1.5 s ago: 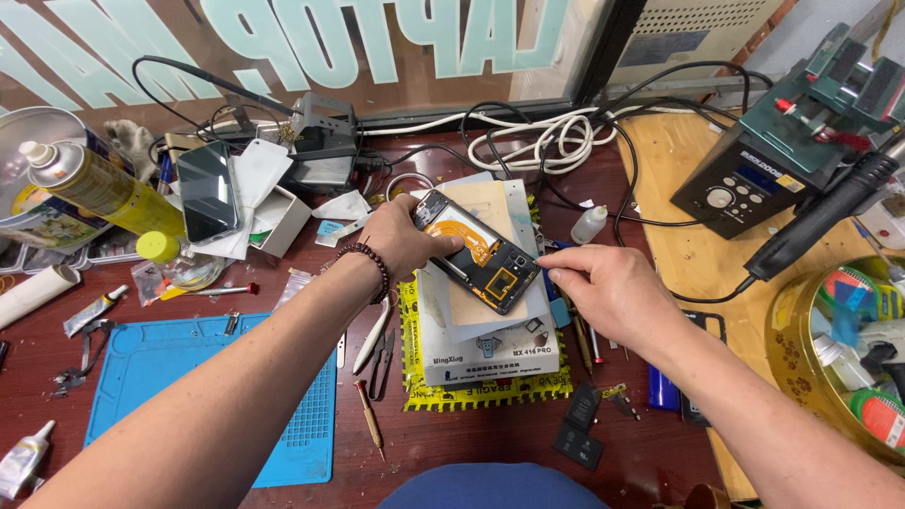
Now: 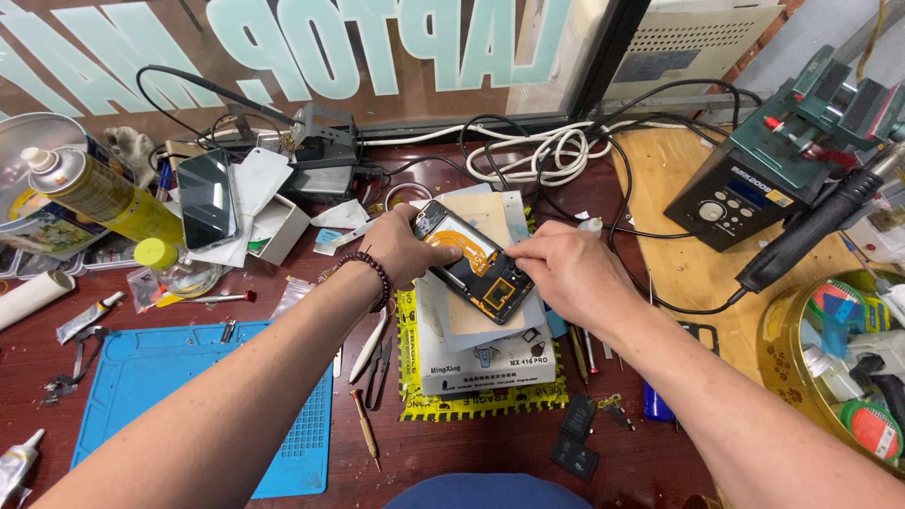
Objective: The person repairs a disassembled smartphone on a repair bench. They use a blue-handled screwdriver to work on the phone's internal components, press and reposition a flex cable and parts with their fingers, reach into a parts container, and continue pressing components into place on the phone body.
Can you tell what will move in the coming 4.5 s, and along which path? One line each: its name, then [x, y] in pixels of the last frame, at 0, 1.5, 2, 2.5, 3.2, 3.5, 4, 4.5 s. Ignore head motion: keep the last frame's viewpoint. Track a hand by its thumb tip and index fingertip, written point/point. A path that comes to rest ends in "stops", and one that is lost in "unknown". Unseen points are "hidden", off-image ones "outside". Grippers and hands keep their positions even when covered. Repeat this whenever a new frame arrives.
right hand: [526, 264]/[515, 256] [516, 253]/[506, 249] [514, 255]/[502, 248] [510, 252]/[500, 245] [483, 232]/[476, 226] [477, 228]/[468, 221] [465, 222]/[454, 216] [459, 215]/[450, 206]

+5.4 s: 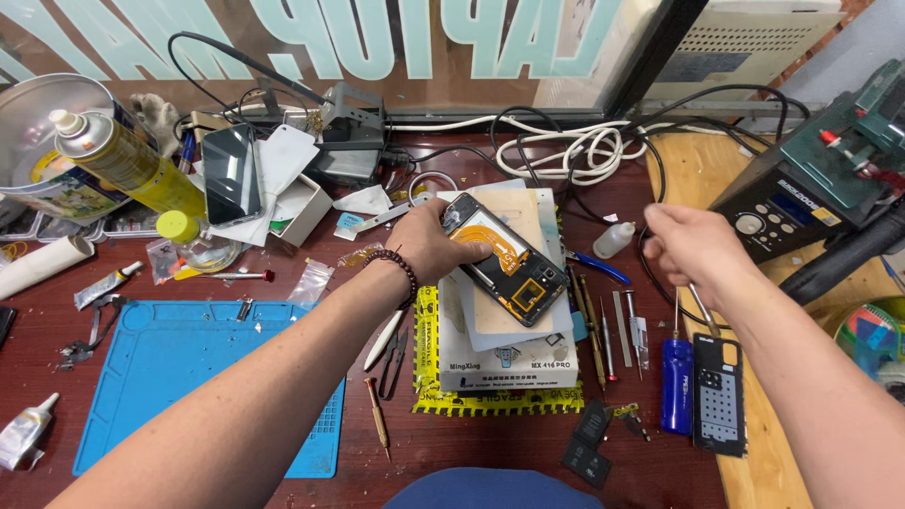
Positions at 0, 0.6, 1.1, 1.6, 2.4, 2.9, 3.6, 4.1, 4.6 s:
slim metal hand tool: [701, 308] [658, 322] [656, 315] hidden hidden [637, 321] stops
small white cleaning wipe: [363, 201] [363, 201] [363, 201] [363, 201] [371, 199] [197, 202] hidden hidden [168, 137]
left hand: [490, 253]/[461, 223] [442, 214]/[439, 219] [433, 217]/[438, 228] [425, 221]/[429, 228] [368, 210]/[361, 218] [189, 211]/[188, 188] [55, 135]/[24, 112] [20, 174]/outside [181, 151]/[190, 149]
right hand: [642, 218]/[649, 228] [650, 302]/[661, 269] [651, 302]/[664, 271] [607, 283]/[585, 287] [608, 264]/[613, 232] [204, 203]/[204, 189] [35, 120]/[20, 118] [16, 113]/[4, 110] [152, 136]/[157, 123]

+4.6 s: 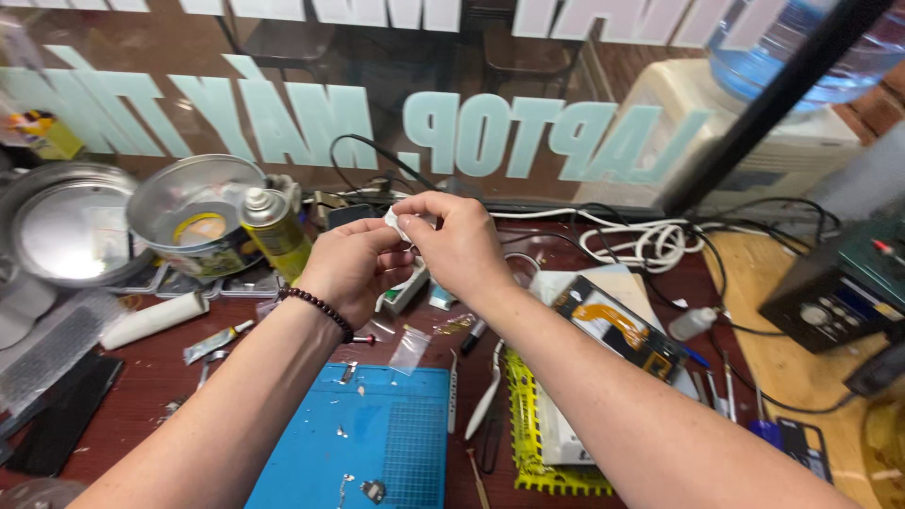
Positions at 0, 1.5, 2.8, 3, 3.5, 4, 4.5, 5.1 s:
small white cleaning wipe: [394, 219] [663, 322] [704, 351] [723, 366] [706, 405] [711, 374] [714, 406] [690, 407]
left hand: [399, 231]/[401, 229] [590, 299]/[573, 298] [592, 299]/[578, 304] [592, 300]/[580, 305] [591, 298]/[580, 306] [592, 301]/[579, 307] [586, 298]/[576, 295] [566, 275]/[566, 279]
right hand: [402, 220]/[399, 209] [660, 324]/[657, 319] [707, 350]/[704, 348] [694, 363]/[697, 361] [682, 386]/[685, 383] [694, 363]/[697, 363] [712, 395]/[711, 382] [687, 392]/[682, 392]

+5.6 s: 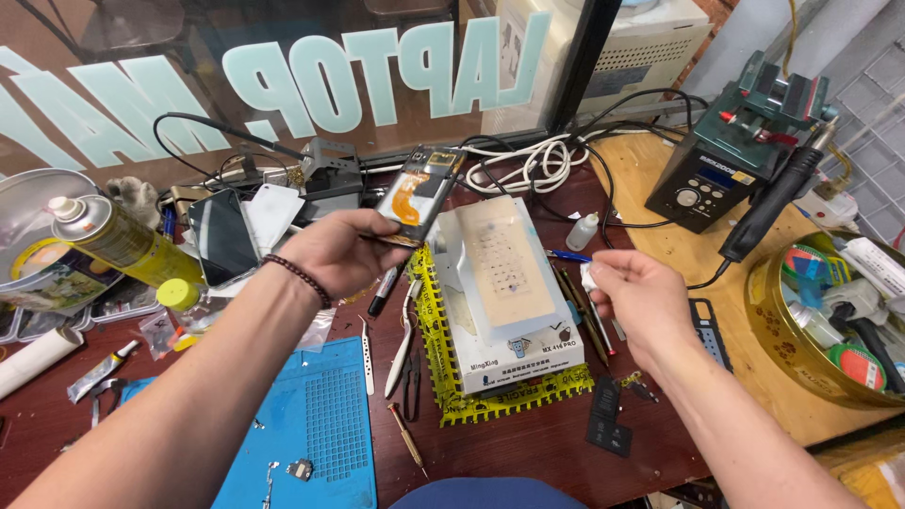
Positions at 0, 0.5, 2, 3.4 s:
opened smartphone with orange flex cable: [416, 195] [490, 256] stops
small white cleaning wipe: [588, 277] [544, 217] [506, 230] [499, 211]
left hand: [393, 226]/[406, 216] [501, 289]/[469, 278] [492, 295]/[475, 295] [491, 297]/[474, 298]
right hand: [592, 268]/[591, 262] [543, 218]/[543, 212] [505, 230]/[510, 225] [496, 212]/[499, 209]

